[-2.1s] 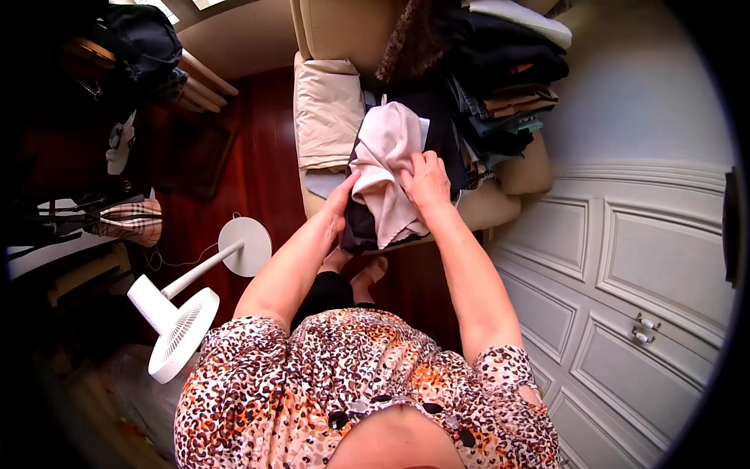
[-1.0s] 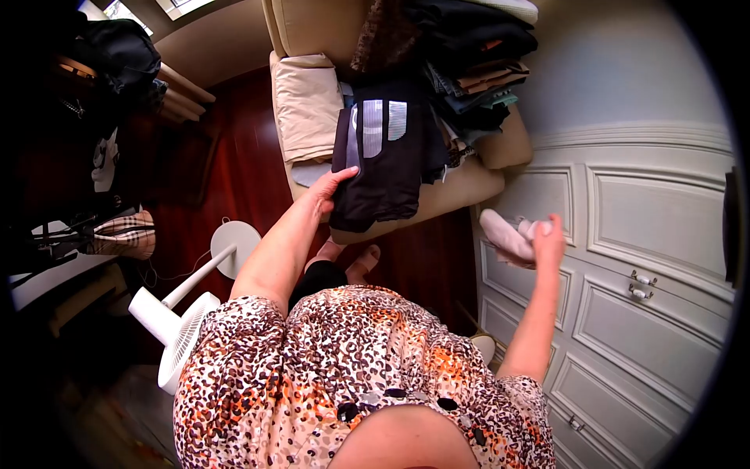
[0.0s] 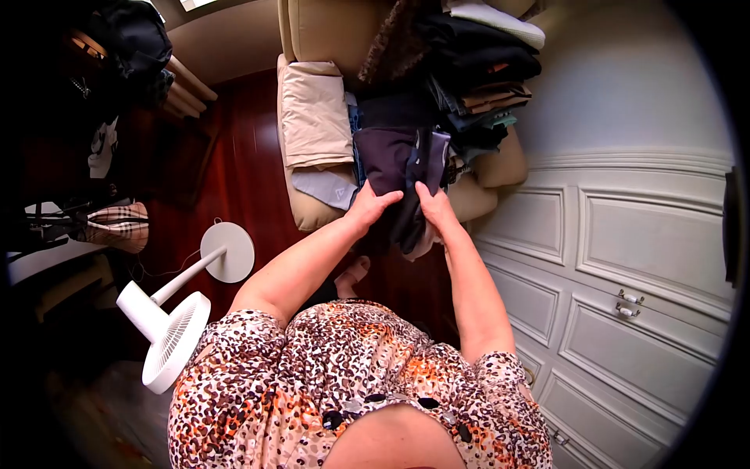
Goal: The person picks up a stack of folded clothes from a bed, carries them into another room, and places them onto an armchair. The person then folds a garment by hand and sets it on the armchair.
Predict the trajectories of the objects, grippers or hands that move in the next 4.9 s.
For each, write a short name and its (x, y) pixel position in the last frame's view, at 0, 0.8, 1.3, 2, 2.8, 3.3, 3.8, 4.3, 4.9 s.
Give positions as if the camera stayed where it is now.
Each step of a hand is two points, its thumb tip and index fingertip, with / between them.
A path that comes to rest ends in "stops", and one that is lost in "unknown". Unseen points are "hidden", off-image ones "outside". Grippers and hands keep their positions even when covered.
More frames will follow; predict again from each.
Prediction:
pale pink garment: (424, 243) (475, 303) (471, 307) (464, 313) (464, 319) (458, 316) hidden hidden (391, 244)
folded dark shirt with blue and white print: (424, 178) (459, 261) (457, 264) (454, 269) (459, 272) (447, 267) (438, 243) (383, 240) (350, 186)
folded dark purple garment: (382, 161) (372, 181) (347, 152) (341, 165) (292, 184) (278, 178) (326, 175) stops
left hand: (398, 193)/(388, 174) (356, 163)/(365, 171) (322, 148)/(320, 153) (331, 189)/(310, 183) (278, 171)/(279, 172) (319, 180)/(313, 177) (359, 218)/(367, 229) (372, 243)/(377, 227) (337, 202)/(305, 180)
right hand: (417, 183)/(421, 181) (479, 268)/(461, 262) unknown

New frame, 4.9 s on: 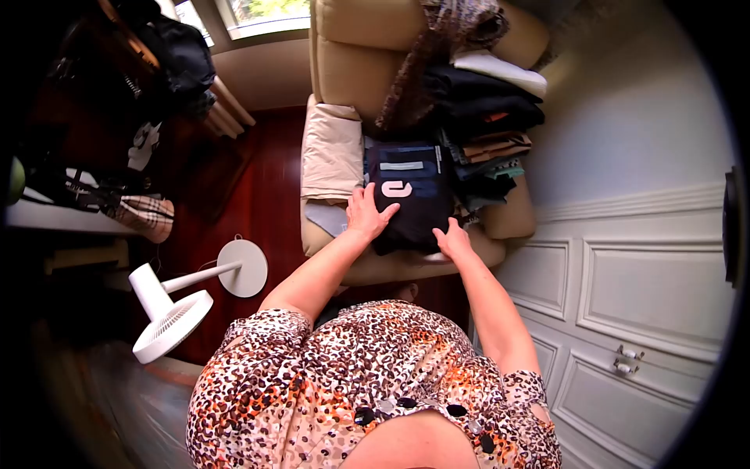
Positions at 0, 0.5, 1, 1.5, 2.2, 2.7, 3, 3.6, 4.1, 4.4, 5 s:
pale pink garment: (439, 256) (432, 265) (440, 257) (466, 290) (477, 311) (486, 316) (482, 312) (489, 310) stops
folded dark shirt with blue and white print: (409, 196) (393, 201) (396, 199) (429, 175) (433, 126) (439, 136) (471, 137) (428, 172) (441, 182) (451, 194) (451, 194)
folded dark purple garment: (371, 164) (364, 178) (366, 182) hidden hidden hidden hidden hidden hidden hidden hidden
left hand: (396, 208)/(367, 184) (391, 197)/(397, 211) (408, 212)/(410, 206) (380, 189)/(395, 191) (336, 112)/(355, 110) (343, 120)/(362, 118) (380, 146)/(397, 145) (377, 174)/(381, 177) (377, 173)/(355, 148) (417, 169)/(386, 139) (415, 168)/(387, 137)
right hand: (433, 231)/(451, 218) (433, 227)/(435, 236) (441, 223)/(433, 231) (508, 273)/(489, 279) (514, 295)/(496, 298) (521, 298)/(503, 302) (518, 295)/(501, 299) (519, 293)/(505, 298) (522, 291)/(506, 295) unknown

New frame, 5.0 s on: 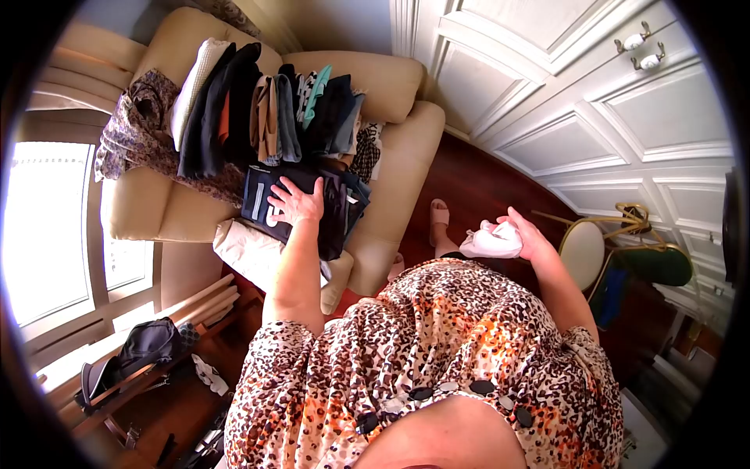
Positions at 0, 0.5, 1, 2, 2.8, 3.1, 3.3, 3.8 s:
pale pink garment: (492, 240) (489, 208) (480, 206) (451, 199) (437, 246) (432, 245) (430, 257) (426, 265)
left hand: (321, 181)/(281, 178) (350, 188)/(318, 170) (470, 211)/(466, 204) (354, 143)/(399, 149) (409, 253)/(413, 249) (394, 250)/(396, 245) (397, 250)/(393, 256) (389, 256)/(389, 257)
right hand: (511, 209)/(501, 222) (499, 184)/(488, 176) (487, 171)/(481, 170) (520, 158)/(489, 137) (480, 235)/(470, 227) (486, 219)/(487, 209) (472, 237)/(466, 255) (474, 247)/(466, 254)

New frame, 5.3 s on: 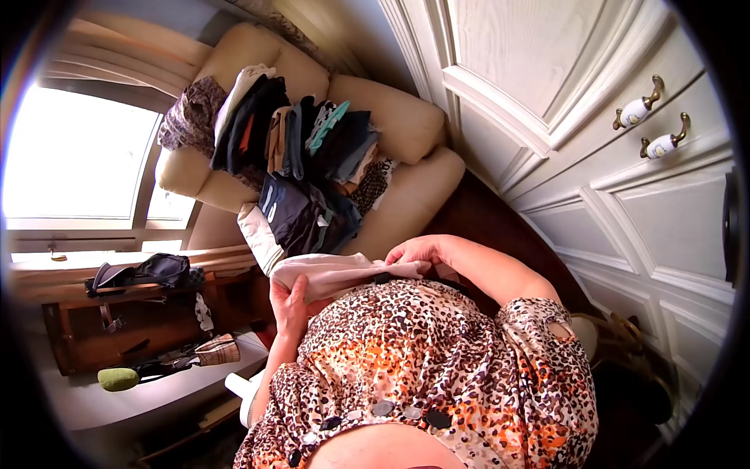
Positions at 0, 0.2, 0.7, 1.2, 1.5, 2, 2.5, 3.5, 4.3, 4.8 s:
pale pink garment: (340, 272) (340, 271) (336, 264) (321, 282) (313, 291) (303, 301) (286, 299) (277, 283) (257, 277) (266, 284)
left hand: (303, 276)/(296, 265) (302, 277)/(298, 267) (301, 278)/(304, 271) (268, 296)/(278, 291) (261, 306)/(266, 301) (254, 312)/(257, 305) (238, 320)/(244, 314) (223, 313)/(230, 309) (227, 305)/(219, 292) (220, 304)/(222, 302)
right hand: (396, 272)/(387, 271) (401, 269)/(392, 265) (376, 250)/(375, 267) (378, 242)/(372, 243) (372, 241)/(366, 241) (363, 290)/(360, 298) (338, 243)/(334, 250) (322, 201)/(320, 209) (287, 212)/(282, 203) (291, 221)/(295, 220)

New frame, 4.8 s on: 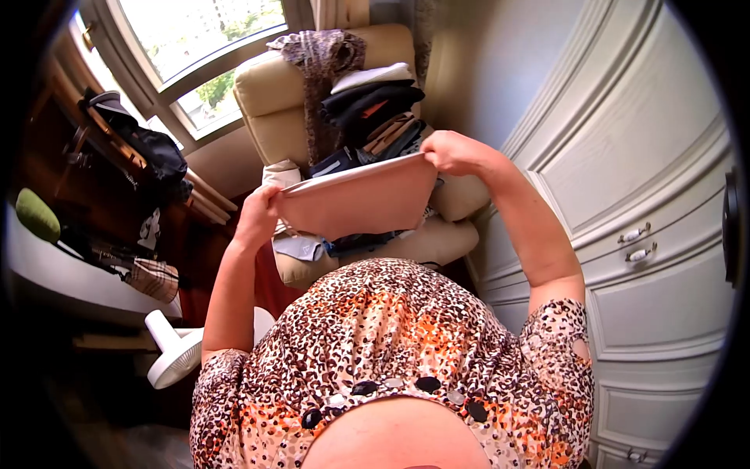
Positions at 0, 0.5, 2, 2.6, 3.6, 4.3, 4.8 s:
pale pink garment: (357, 199) (365, 171) (324, 195) (303, 210) (335, 208) (335, 202) (328, 194)
left hand: (280, 194)/(282, 192) (294, 186)/(301, 180) (309, 172)/(319, 170) (269, 175)/(284, 179) (300, 218)/(295, 193) (305, 211)/(307, 204) (282, 190)/(280, 185)
right hand: (430, 157)/(427, 159) (400, 99)/(392, 116) (372, 152)/(320, 165) (338, 196)/(326, 188) (361, 189)/(352, 180) (359, 175)/(356, 174) (367, 158)/(373, 159)

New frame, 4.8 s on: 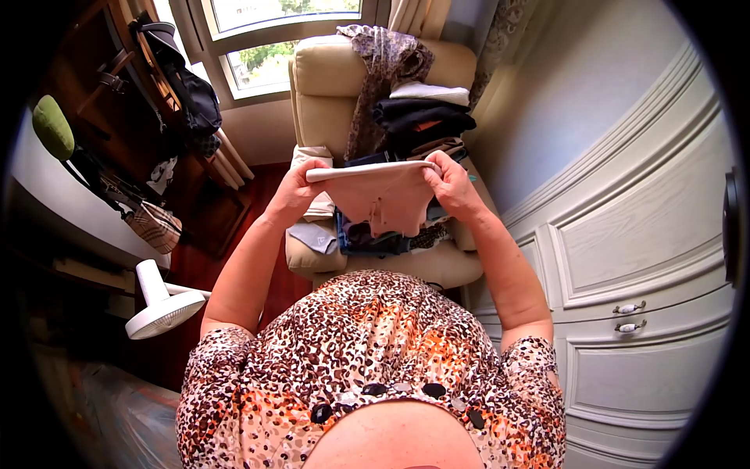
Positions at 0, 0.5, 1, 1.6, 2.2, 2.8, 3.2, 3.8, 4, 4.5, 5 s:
pale pink garment: (377, 196) (372, 199) (370, 222) (377, 161) (383, 186) (374, 189) (375, 191) (349, 180) (359, 148) (325, 214) (304, 152)
left hand: (333, 182)/(331, 177) (332, 166)/(338, 168) (331, 200)/(338, 198) (349, 148)/(354, 142) (355, 182)/(363, 177) (350, 180)/(350, 171) (347, 177)/(346, 173) (336, 151)/(335, 152) (352, 115)/(349, 115) (316, 185)/(313, 186) (306, 123)/(304, 122)
right hand: (420, 172)/(425, 174) (418, 167)/(416, 166) (414, 203)/(413, 201) (409, 148)/(408, 147) (407, 197)/(407, 193) (397, 188)/(404, 186) (397, 198)/(403, 201) (369, 194)/(365, 193) (379, 168)/(375, 168) (341, 226)/(339, 227) (312, 172)/(309, 174)

